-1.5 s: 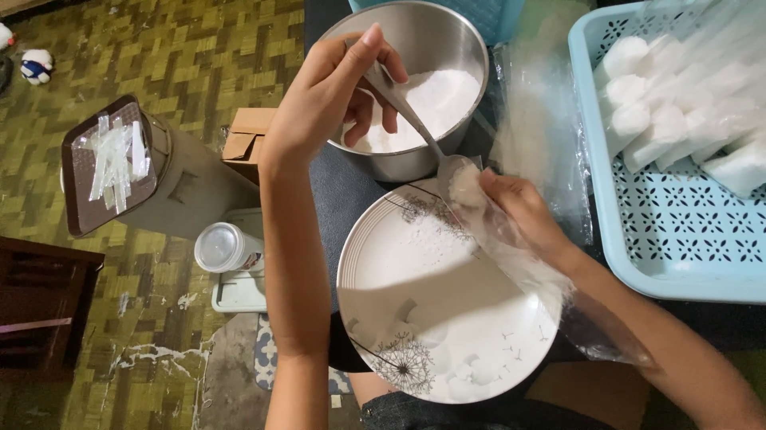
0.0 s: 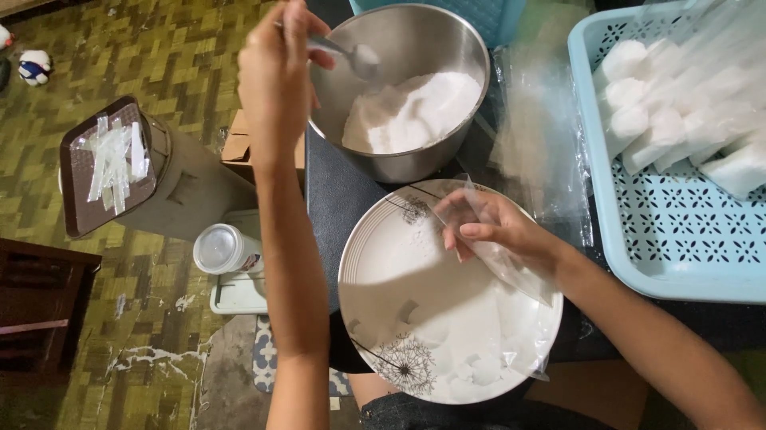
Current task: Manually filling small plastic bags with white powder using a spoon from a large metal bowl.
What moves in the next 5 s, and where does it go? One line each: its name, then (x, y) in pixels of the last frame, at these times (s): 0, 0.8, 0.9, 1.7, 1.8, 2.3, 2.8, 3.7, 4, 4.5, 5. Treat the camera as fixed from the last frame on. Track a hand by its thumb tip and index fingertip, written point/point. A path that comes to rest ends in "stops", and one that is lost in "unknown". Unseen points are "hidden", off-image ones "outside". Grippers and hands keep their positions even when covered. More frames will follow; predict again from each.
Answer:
metal spoon: (337, 49) (380, 92) (378, 90) (356, 78) (357, 77) (387, 112) (409, 124) (423, 140) (425, 143) stops
left hand: (297, 6)/(325, 36) (341, 7)/(368, 67) (338, 6)/(367, 62) (275, 5)/(317, 45) (273, 5)/(313, 43) (322, 5)/(354, 60) (360, 14)/(384, 74) (389, 31)/(410, 99) (392, 35)/(413, 102) (397, 41)/(416, 108) (395, 42)/(415, 106)
right hand: (462, 230)/(437, 213) (458, 247)/(436, 231) (459, 247)/(436, 232) (462, 244)/(443, 234) (463, 243)/(444, 233) (464, 241)/(444, 225) (468, 235)/(444, 215) (467, 217)/(447, 236) stops

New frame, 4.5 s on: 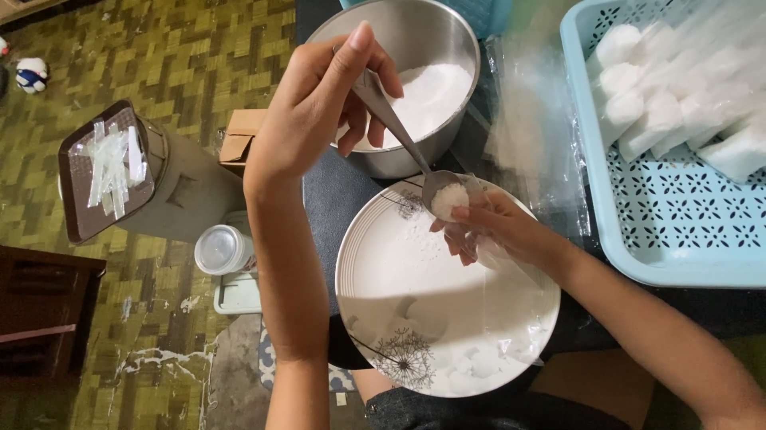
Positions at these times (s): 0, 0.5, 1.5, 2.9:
metal spoon: (406, 140) (405, 140) (411, 143) (372, 75)
left hand: (369, 35)/(396, 102) (367, 36)/(395, 100) (372, 43)/(400, 109) (323, 9)/(348, 55)
right hand: (452, 209)/(435, 232) (454, 212)/(433, 230) (473, 212)/(432, 229) (476, 190)/(429, 224)

